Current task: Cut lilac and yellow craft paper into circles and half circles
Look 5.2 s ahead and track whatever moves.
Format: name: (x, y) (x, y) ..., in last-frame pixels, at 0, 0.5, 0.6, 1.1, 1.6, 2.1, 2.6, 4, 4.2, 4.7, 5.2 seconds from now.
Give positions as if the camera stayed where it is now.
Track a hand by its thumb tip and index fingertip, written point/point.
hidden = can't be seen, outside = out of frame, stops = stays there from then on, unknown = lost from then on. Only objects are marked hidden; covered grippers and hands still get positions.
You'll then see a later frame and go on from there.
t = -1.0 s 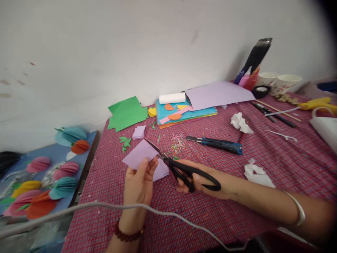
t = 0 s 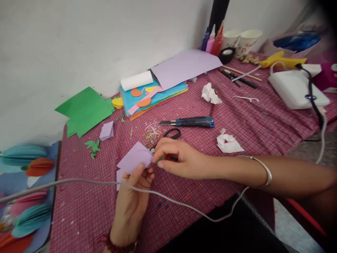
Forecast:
folded lilac paper: (136, 158) (140, 158) (142, 158) (145, 158) (145, 158) (146, 160) (140, 158) (140, 164) (156, 165) (157, 165) (132, 160)
left hand: (145, 164)/(142, 160) (151, 164)/(146, 159) (153, 164)/(148, 160) (155, 164)/(151, 161) (156, 163)/(150, 160) (154, 165)/(150, 165) (153, 165)/(145, 159) (149, 174)/(145, 168) (160, 176)/(157, 171) (161, 173)/(159, 170) (143, 172)/(140, 173)
right hand: (160, 163)/(158, 165) (157, 159)/(160, 159) (158, 158)/(162, 160) (160, 156)/(165, 157) (160, 158)/(164, 156) (158, 159)/(160, 153) (161, 158)/(162, 157) (151, 166)/(146, 156) (161, 169)/(162, 169) (162, 167)/(165, 167) (151, 183)/(155, 175)

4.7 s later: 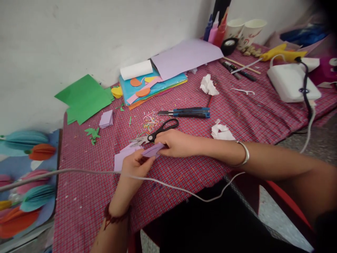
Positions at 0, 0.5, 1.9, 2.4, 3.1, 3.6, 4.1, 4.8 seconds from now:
folded lilac paper: (153, 150) (129, 142) (131, 143) (133, 141) (133, 142) (137, 141) stops
left hand: (156, 157)/(155, 155) (139, 153)/(137, 155) (143, 147)/(141, 145) (132, 144)/(129, 144) (130, 144)/(129, 139) (135, 145)/(134, 146) (135, 144)/(133, 144) (146, 146)/(140, 142)
right hand: (158, 152)/(160, 152) (146, 161)/(150, 156) (145, 142)/(151, 144) (147, 144)/(148, 139) (147, 140)/(149, 138) (147, 135)/(154, 135) (150, 137)/(152, 130) (151, 143)/(152, 135)

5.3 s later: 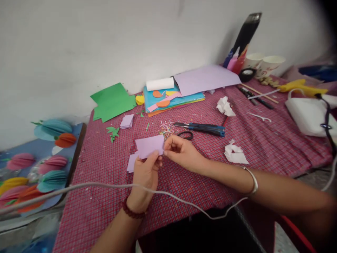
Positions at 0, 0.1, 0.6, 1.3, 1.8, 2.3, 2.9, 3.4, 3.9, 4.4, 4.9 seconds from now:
black-handled scissors: (179, 136) (179, 136) (172, 146) (178, 163) (207, 195) (218, 197) (221, 200) (221, 205) (216, 203) (221, 205) (220, 205)
folded lilac paper: (150, 146) (147, 148) (132, 147) (128, 151) (172, 188) (188, 199) (193, 208) (188, 210) (181, 213) (177, 208) (182, 204)
left hand: (159, 151)/(155, 149) (155, 151)/(150, 148) (141, 150)/(136, 146) (137, 154)/(129, 153) (188, 192)/(174, 191) (208, 204)/(189, 200) (215, 213)/(196, 208) (210, 214)/(188, 210) (203, 220)/(183, 214) (195, 217)/(175, 202) (199, 211)/(181, 197)
right hand: (167, 151)/(168, 149) (171, 148)/(169, 147) (180, 150)/(171, 142) (193, 193)/(168, 161) outside/(197, 192) outside/(210, 198) outside/(215, 203) outside/(217, 210) outside/(213, 214) outside/(220, 219) outside/(215, 211)

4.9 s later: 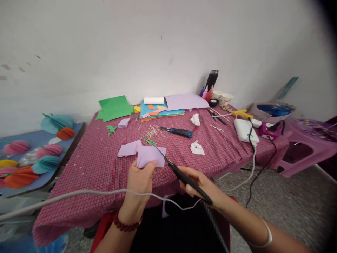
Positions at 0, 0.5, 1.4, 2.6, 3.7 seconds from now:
black-handled scissors: (178, 173) (180, 174) (181, 175) (185, 176) (189, 177)
folded lilac paper: (151, 157) (152, 156) (154, 156) (157, 160) (161, 162)
left hand: (159, 159)/(151, 155) (161, 160)/(154, 153) (161, 160)/(154, 156) (164, 165)/(158, 164) (166, 170)/(164, 166)
right hand: (184, 189)/(172, 170) (186, 189)/(173, 172) (189, 192)/(177, 176) (197, 192)/(179, 175) (199, 191)/(183, 177)

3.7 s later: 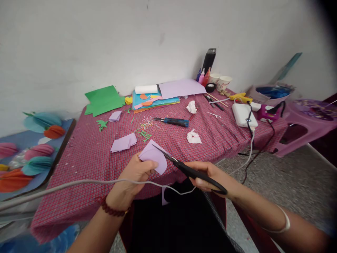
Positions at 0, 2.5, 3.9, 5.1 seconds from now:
black-handled scissors: (185, 169) (195, 173) stops
folded lilac paper: (154, 156) (157, 166) (165, 178) (165, 182)
left hand: (160, 164)/(158, 160) (157, 175)/(161, 172) (163, 185)/(167, 182) (161, 188)/(169, 186)
right hand: (195, 183)/(179, 169) (209, 185)/(191, 173) (199, 186)/(182, 173) (203, 185)/(185, 173)

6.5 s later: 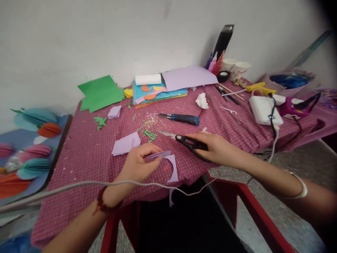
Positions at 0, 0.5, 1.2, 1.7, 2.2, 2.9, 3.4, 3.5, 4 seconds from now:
black-handled scissors: (186, 142) (168, 132) (172, 128) stops
folded lilac paper: (158, 155) (142, 142) (143, 142) (145, 146) (141, 141) (143, 153) (145, 153) (145, 147) (138, 139)
left hand: (158, 159)/(160, 160) (145, 143)/(147, 141) (141, 136)/(149, 134) (146, 146)/(147, 136) (142, 140)/(137, 136) (146, 141)/(145, 137) (146, 140)/(144, 142) (144, 139)/(143, 139) (133, 143)/(135, 133)
right hand: (193, 150)/(182, 137) (165, 137)/(161, 135) (146, 146)/(149, 141) (148, 140)/(151, 141) (150, 132)/(154, 133) (150, 136)/(154, 135) (149, 136)/(153, 138) (151, 131)/(156, 134) (150, 138)/(153, 139)

